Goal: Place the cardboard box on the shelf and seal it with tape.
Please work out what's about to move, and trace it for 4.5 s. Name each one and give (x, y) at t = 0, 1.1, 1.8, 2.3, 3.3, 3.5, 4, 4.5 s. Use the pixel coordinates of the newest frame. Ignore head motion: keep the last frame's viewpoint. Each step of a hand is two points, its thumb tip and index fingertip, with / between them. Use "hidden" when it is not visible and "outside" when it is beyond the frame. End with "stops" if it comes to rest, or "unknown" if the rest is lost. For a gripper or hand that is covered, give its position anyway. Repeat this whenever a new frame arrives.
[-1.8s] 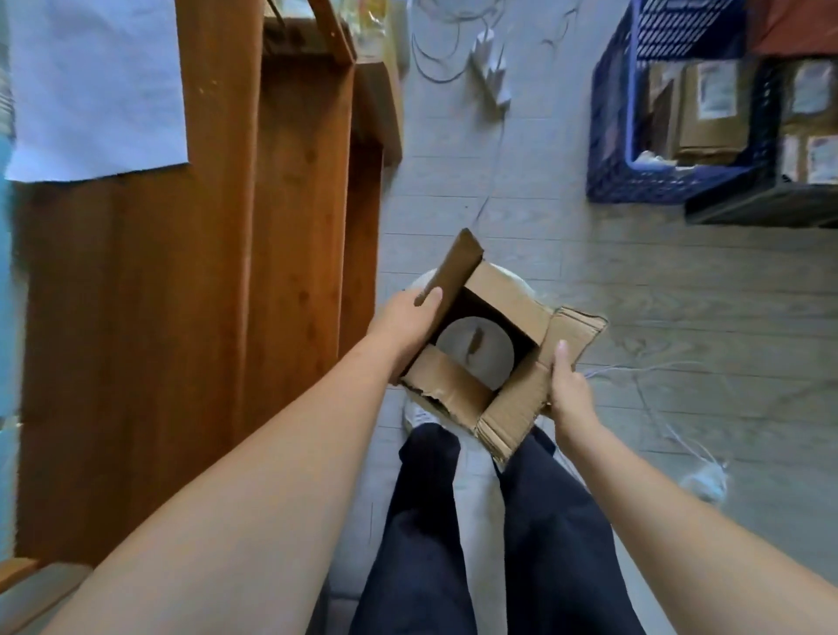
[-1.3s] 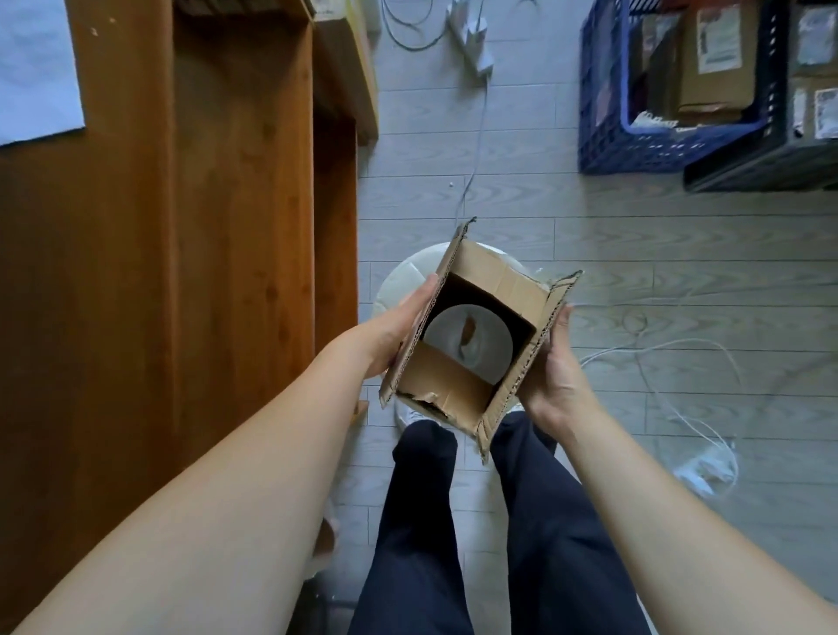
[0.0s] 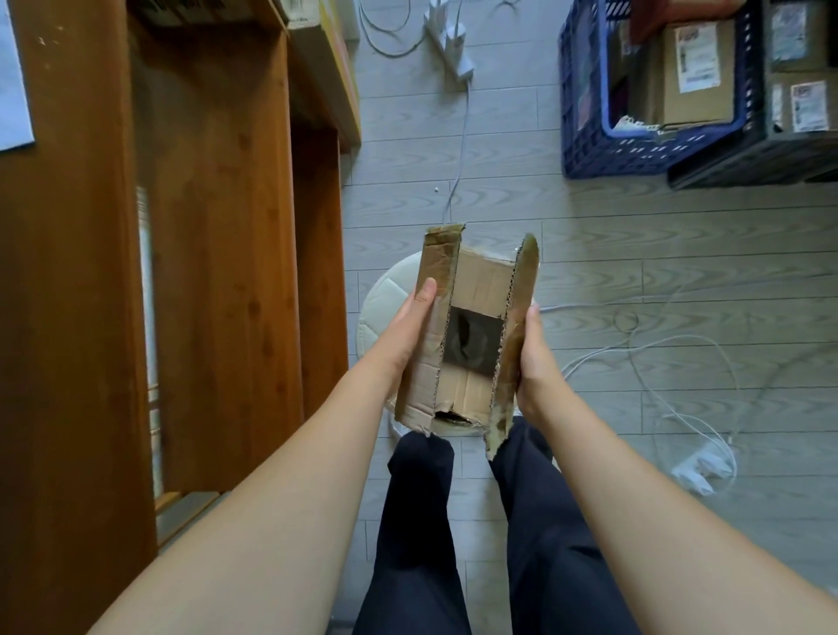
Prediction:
small open cardboard box: (467, 340) outside hidden hidden hidden hidden hidden hidden

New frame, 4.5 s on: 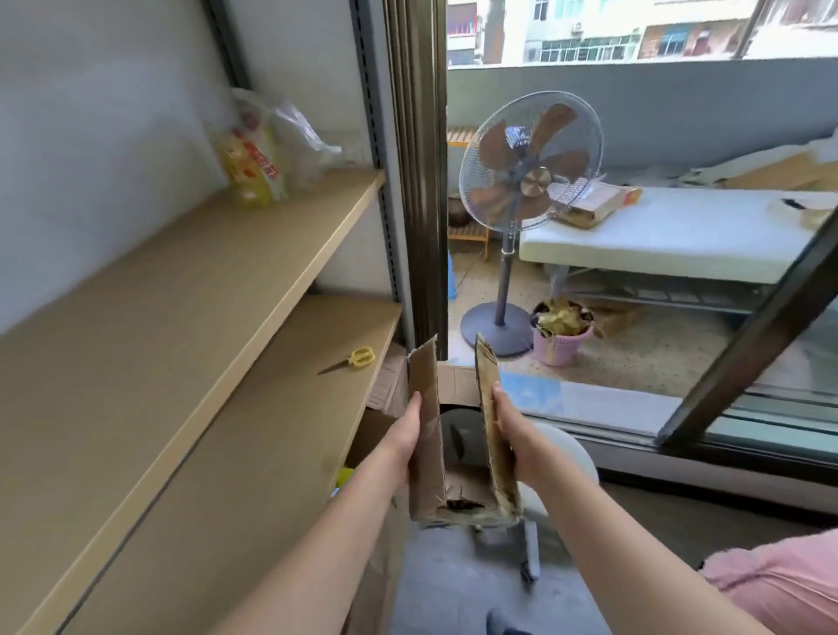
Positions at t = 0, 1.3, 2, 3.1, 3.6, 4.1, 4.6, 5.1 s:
small open cardboard box: (460, 439) (315, 391) (308, 404) (306, 396) (313, 385) (312, 380) (298, 367) (298, 367)
left hand: (421, 393)/(450, 425) (243, 400)/(276, 405) (260, 416)/(239, 451) (304, 453)/(281, 423) (305, 413)/(296, 420) (284, 408)/(265, 409) (365, 511)/(370, 501) (345, 462)/(346, 480)
right hand: (492, 384)/(474, 424) (288, 354)/(297, 396) (281, 404)/(271, 389) (324, 412)/(297, 421) (309, 398)/(303, 395) (310, 384)/(290, 380) (360, 464)/(361, 460) (314, 434)/(345, 445)

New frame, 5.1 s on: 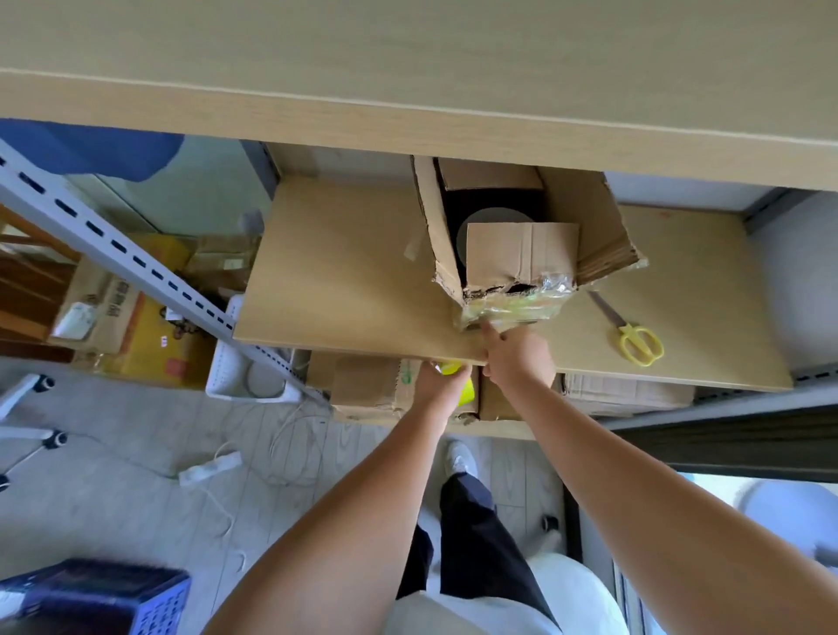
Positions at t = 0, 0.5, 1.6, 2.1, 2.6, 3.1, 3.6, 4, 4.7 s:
small open cardboard box: (513, 246) (513, 246) (572, 255) (537, 263) (533, 264) (524, 270) (526, 269) (521, 270) (518, 268)
yellow tape roll: (460, 384) (453, 424) (546, 386) (527, 376) (517, 370) (508, 380) (487, 375) (489, 380) (482, 341)
left hand: (469, 364)/(452, 370) (463, 374)/(468, 382) (534, 217)/(527, 208) (503, 287)/(490, 259) (501, 288)/(497, 265) (491, 295)/(489, 280) (492, 283)/(495, 273) (488, 303)/(480, 280) (492, 302)/(486, 285)
right hand: (486, 316)/(486, 359) (459, 357)/(459, 383) (565, 306)/(559, 322) (528, 305)/(528, 321) (523, 304)/(518, 315) (505, 318)/(500, 327) (485, 305)/(484, 314) (479, 313)/(486, 316) (495, 344)/(503, 307)

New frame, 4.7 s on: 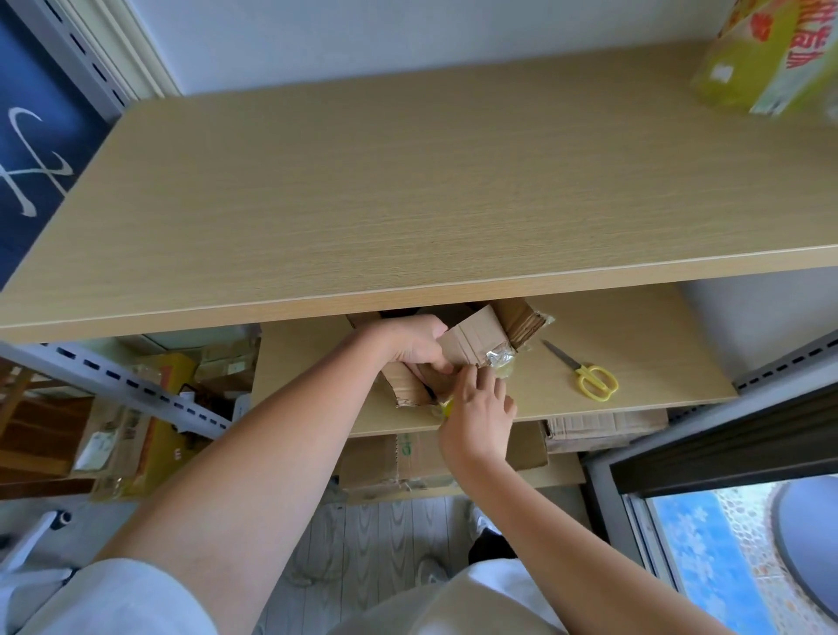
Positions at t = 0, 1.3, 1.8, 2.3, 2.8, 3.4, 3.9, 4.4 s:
small open cardboard box: (463, 346) (461, 348) (461, 350) (450, 349) (447, 346) (456, 345) (447, 351) (441, 349)
yellow tape roll: (449, 408) (476, 436) (468, 436) (470, 432) (469, 437) (482, 435) (474, 432) (472, 437)
yellow-handled scissors: (585, 373) (585, 373) (585, 373) (585, 373) (585, 373) (580, 368) (579, 389) (433, 398)
left hand: (453, 374)/(447, 360) (451, 369)/(444, 343) (457, 389)/(443, 351) (462, 400)/(454, 321) (465, 388)/(460, 331) (469, 393)/(470, 391) (465, 401)/(450, 414) (464, 406)/(465, 408)
right hand: (463, 408)/(464, 375) (456, 389)/(487, 421) (459, 390)/(456, 415) (467, 394)/(450, 410) (460, 409)/(449, 413) (590, 375)/(597, 369) (583, 405)/(594, 407) (455, 389)/(451, 383)

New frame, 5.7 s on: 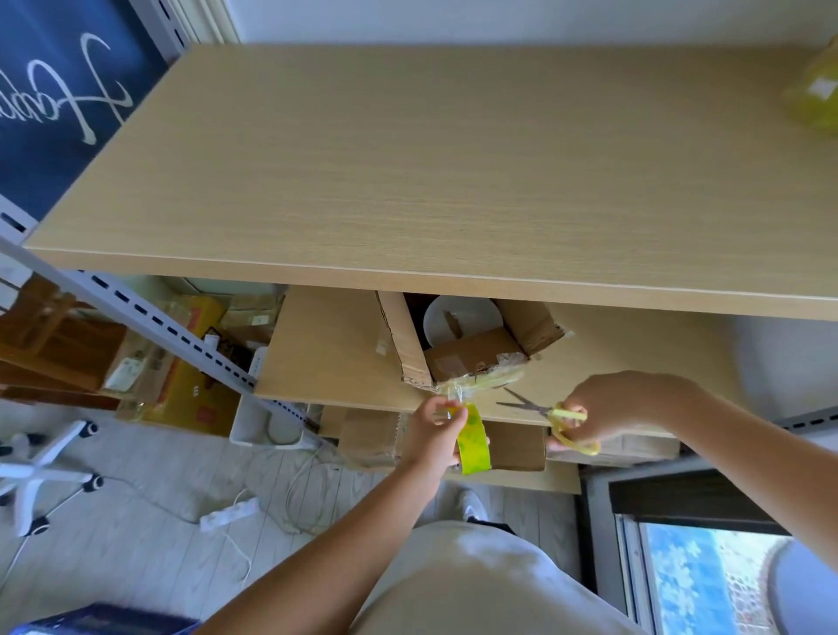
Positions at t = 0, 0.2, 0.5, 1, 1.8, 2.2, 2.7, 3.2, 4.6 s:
yellow tape roll: (471, 440) (472, 441) (473, 448) (464, 451) (445, 450) (462, 468) (484, 463) (492, 449) (498, 424)
yellow-handled scissors: (554, 416) (533, 408) (507, 410) (518, 413) (611, 397) (602, 371) stops
left hand: (467, 407)/(460, 408) (468, 408)/(460, 409) (467, 414)/(460, 414) (465, 413)/(458, 415) (458, 384)/(436, 420) (458, 416)/(465, 433) (479, 434)/(485, 429) (502, 421)/(497, 410) (491, 376)/(491, 402)
right hand: (548, 447)/(565, 430) (519, 429)/(544, 422) (491, 419)/(525, 429) (501, 422)/(538, 426) (594, 397)/(614, 416) (610, 391)/(611, 392) (549, 376)/(552, 390) (485, 400)/(494, 402) (472, 343)/(475, 346)

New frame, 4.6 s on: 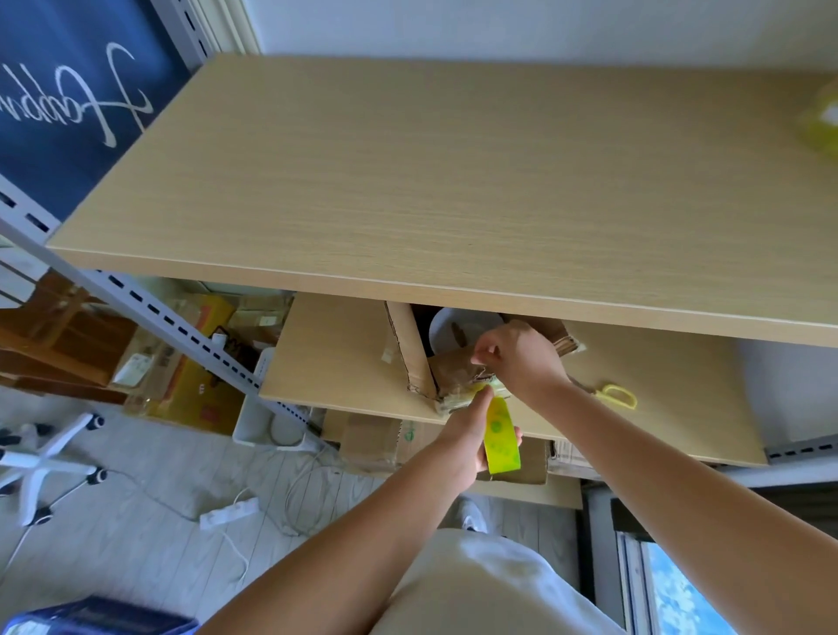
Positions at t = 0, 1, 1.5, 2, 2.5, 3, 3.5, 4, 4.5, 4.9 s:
small open cardboard box: (458, 354) (473, 352) (472, 357) (474, 355) (481, 357) stops
yellow tape roll: (500, 436) (499, 435) (497, 433) (494, 440) (493, 448) (489, 452) (480, 456) (474, 459) (469, 453) (466, 452)
yellow-handled scissors: (610, 395) (610, 395) (610, 395) (610, 395) (616, 398) (608, 405) (582, 434) (535, 394) (532, 416) (532, 411)
left hand: (494, 387)/(493, 414) (484, 404)/(497, 407) (495, 408)/(508, 410) (496, 406)/(500, 403) (502, 417)/(503, 417) (498, 415)/(489, 415) (493, 422)/(482, 418) stops
right hand: (476, 354)/(479, 357) (504, 404)/(481, 384) (528, 409)/(514, 385) (499, 403)/(484, 375) (613, 414)/(614, 404) (593, 422)/(618, 426) (579, 459)/(572, 459) (527, 391)/(559, 405) (541, 426)/(540, 443) (534, 413)/(527, 422)

